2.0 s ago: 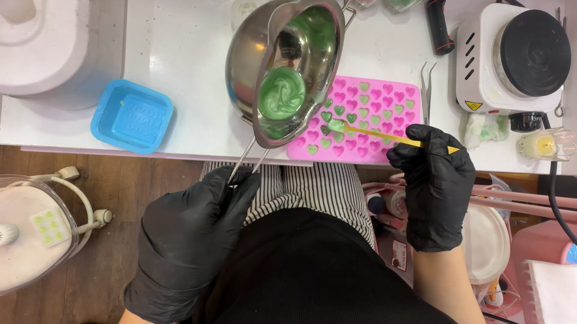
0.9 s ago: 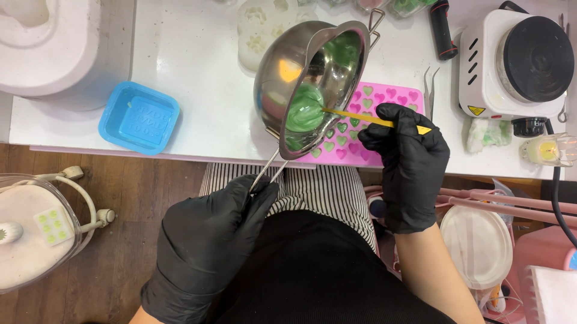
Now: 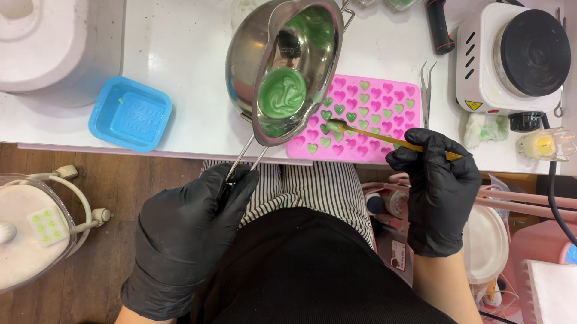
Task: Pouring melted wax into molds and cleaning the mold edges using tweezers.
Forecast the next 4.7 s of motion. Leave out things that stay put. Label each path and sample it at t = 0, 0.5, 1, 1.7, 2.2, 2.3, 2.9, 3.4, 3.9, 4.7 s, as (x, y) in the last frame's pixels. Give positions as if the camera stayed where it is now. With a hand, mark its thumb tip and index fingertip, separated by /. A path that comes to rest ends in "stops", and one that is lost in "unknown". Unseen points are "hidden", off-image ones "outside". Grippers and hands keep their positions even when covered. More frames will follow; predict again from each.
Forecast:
stainless steel melting pot: (284, 70) (286, 71) (299, 81) (282, 70) (295, 75) (302, 78) (322, 87) (342, 64) (355, 56) (347, 60)
long gold spoon: (394, 141) (402, 151) (374, 118) (391, 139) (392, 129) (392, 120) (380, 114) (410, 93) stops
left hand: (246, 186)/(241, 171) (246, 187)/(241, 171) (256, 195)/(251, 177) (244, 186)/(238, 172) (252, 188)/(249, 175) (258, 192)/(255, 174) (269, 201)/(269, 180) (285, 178)/(281, 163) (295, 165)/(290, 150) (292, 167)/(286, 155)
right hand: (434, 142)/(418, 136) (432, 154)/(422, 145) (409, 119)/(397, 111) (433, 138)/(413, 132) (439, 131)/(418, 124) (439, 123)/(418, 116) (428, 112)/(406, 106) (465, 93)/(443, 87) stops

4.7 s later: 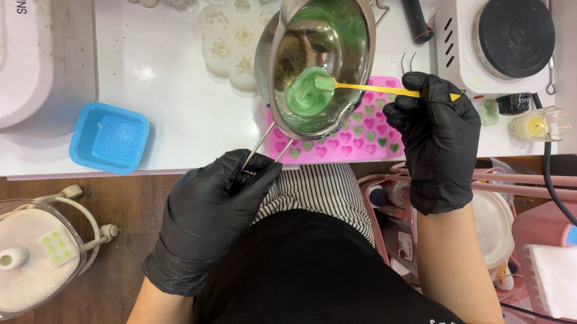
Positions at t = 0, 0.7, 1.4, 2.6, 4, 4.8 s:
stainless steel melting pot: (316, 65) (298, 60) (302, 64) (327, 76) (336, 85) (309, 65)
long gold spoon: (388, 90) (409, 142) (405, 155) (396, 131) (386, 118) (411, 154)
left hand: (273, 177)/(267, 164) (261, 166)/(256, 159) (268, 171)/(260, 161) (282, 187)/(277, 168) (285, 197)/(284, 176) (268, 177)/(260, 165)
right hand: (437, 86)/(418, 79) (458, 141)/(438, 135) (441, 155)/(429, 149) (443, 130)/(422, 124) (431, 119)/(411, 114) (449, 154)/(434, 148)

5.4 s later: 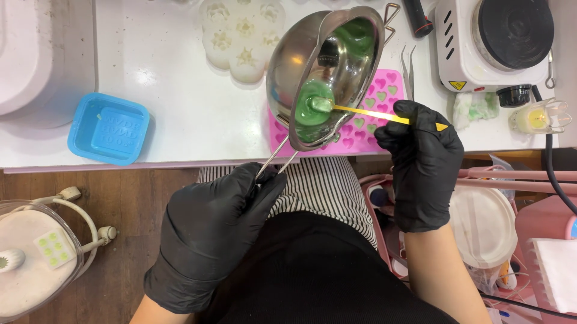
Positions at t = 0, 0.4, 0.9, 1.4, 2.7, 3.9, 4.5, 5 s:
stainless steel melting pot: (325, 76) (314, 67) (311, 69) (330, 79) (322, 70) (333, 79) (326, 73) (334, 79)
long gold spoon: (379, 115) (407, 143) (406, 149) (387, 113) (423, 146) (412, 137) (427, 150) (417, 129)
left hand: (275, 189)/(271, 162) (272, 180)/(264, 165) (269, 179)/(262, 166) (281, 187)/(274, 166) (271, 180)/(266, 164) (281, 187)/(277, 167) (275, 183)/(268, 168) (280, 188)/(276, 168)
right hand: (424, 114)/(405, 109) (451, 144)/(432, 137) (447, 148)/(433, 144) (426, 116)/(416, 106) (462, 150)/(452, 144) (459, 139)/(438, 133) (469, 157)/(458, 150) (465, 133)/(446, 127)

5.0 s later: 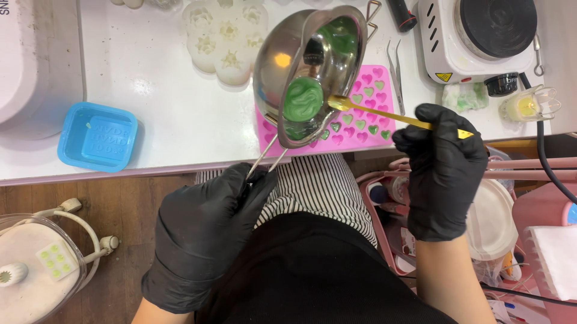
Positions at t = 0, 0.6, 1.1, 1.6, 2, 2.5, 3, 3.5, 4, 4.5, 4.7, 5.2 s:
stainless steel melting pot: (310, 75) (307, 77) (298, 69) (306, 74) (318, 84) (296, 69) (299, 71) (322, 82) (314, 77) (296, 70) (299, 71) (321, 78)
long gold spoon: (400, 118) (381, 118) (407, 135) (404, 122) (376, 116) (402, 135) (406, 138) (382, 107) (400, 122) (413, 139) (414, 140) (415, 119)
left hand: (267, 187)/(261, 167) (264, 187)/(258, 168) (256, 183)/(247, 168) (263, 186)/(257, 169) (273, 190)/(265, 176) (255, 180)/(245, 169) (258, 182)/(249, 167) (276, 189)/(268, 177) (270, 187)/(262, 168) (253, 180)/(245, 167) (254, 182)/(247, 169) (272, 186)/(261, 173)
right hand: (446, 118)/(428, 114) (426, 116)/(407, 111) (447, 135)/(430, 130) (448, 123)/(429, 117) (418, 113)/(400, 107) (442, 133)/(423, 129) (441, 139)/(430, 133) (416, 104)/(400, 98) (448, 118)/(429, 114) (455, 139)/(435, 134) (448, 143)/(438, 136) (462, 121)/(445, 114)

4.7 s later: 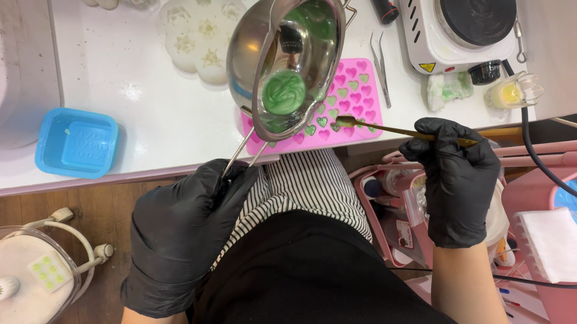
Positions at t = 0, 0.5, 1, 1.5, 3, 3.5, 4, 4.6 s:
stainless steel melting pot: (286, 66) (308, 72) (320, 79) (290, 62) (310, 78) (294, 66) (297, 69) (308, 77)
long gold spoon: (407, 132) (407, 110) (375, 113) (405, 130) (383, 121) (411, 133) (405, 130) (378, 116)
left hand: (245, 181)/(237, 169) (263, 184)/(251, 172) (271, 190)/(264, 167) (250, 179)/(238, 169) (263, 186)/(253, 170) (255, 182)/(242, 170) (256, 184)/(243, 168) (260, 187)/(252, 171)
right hand: (441, 133)/(431, 127) (454, 111)/(437, 104) (421, 109)/(401, 106) (449, 128)/(429, 123) (429, 118)/(408, 114) (456, 130)/(437, 125) (446, 125)/(428, 123) (423, 115)/(404, 109)

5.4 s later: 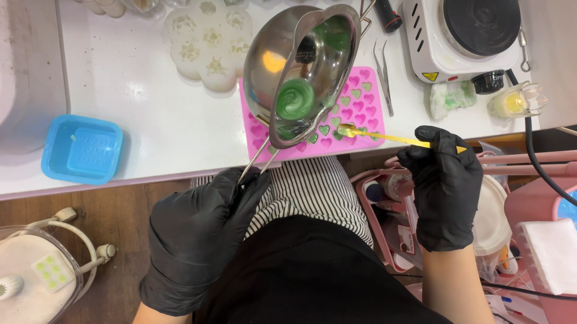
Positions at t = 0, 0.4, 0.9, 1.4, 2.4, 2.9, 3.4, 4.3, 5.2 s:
stainless steel melting pot: (302, 74) (318, 88) (331, 90) (319, 78) (334, 86) (337, 85) (330, 81) (340, 89) (331, 81)
long gold spoon: (402, 140) (390, 110) (374, 118) (407, 138) (384, 118) (390, 130) (412, 146) (382, 127) (411, 148)
left hand: (258, 189)/(249, 171) (274, 194)/(266, 180) (281, 198)/(275, 176) (277, 188)/(267, 171) (284, 188)/(278, 169) (288, 189)/(282, 169) (284, 186)/(276, 170) (291, 190)/(285, 170) (285, 184)/(278, 168)
right hand: (444, 139)/(425, 135) (435, 110)/(421, 105) (418, 111)/(399, 108) (453, 135)/(434, 130) (420, 121)/(409, 115) (433, 131)/(417, 124) (454, 147)/(435, 141) (418, 128)/(402, 122) (451, 153)/(434, 145)

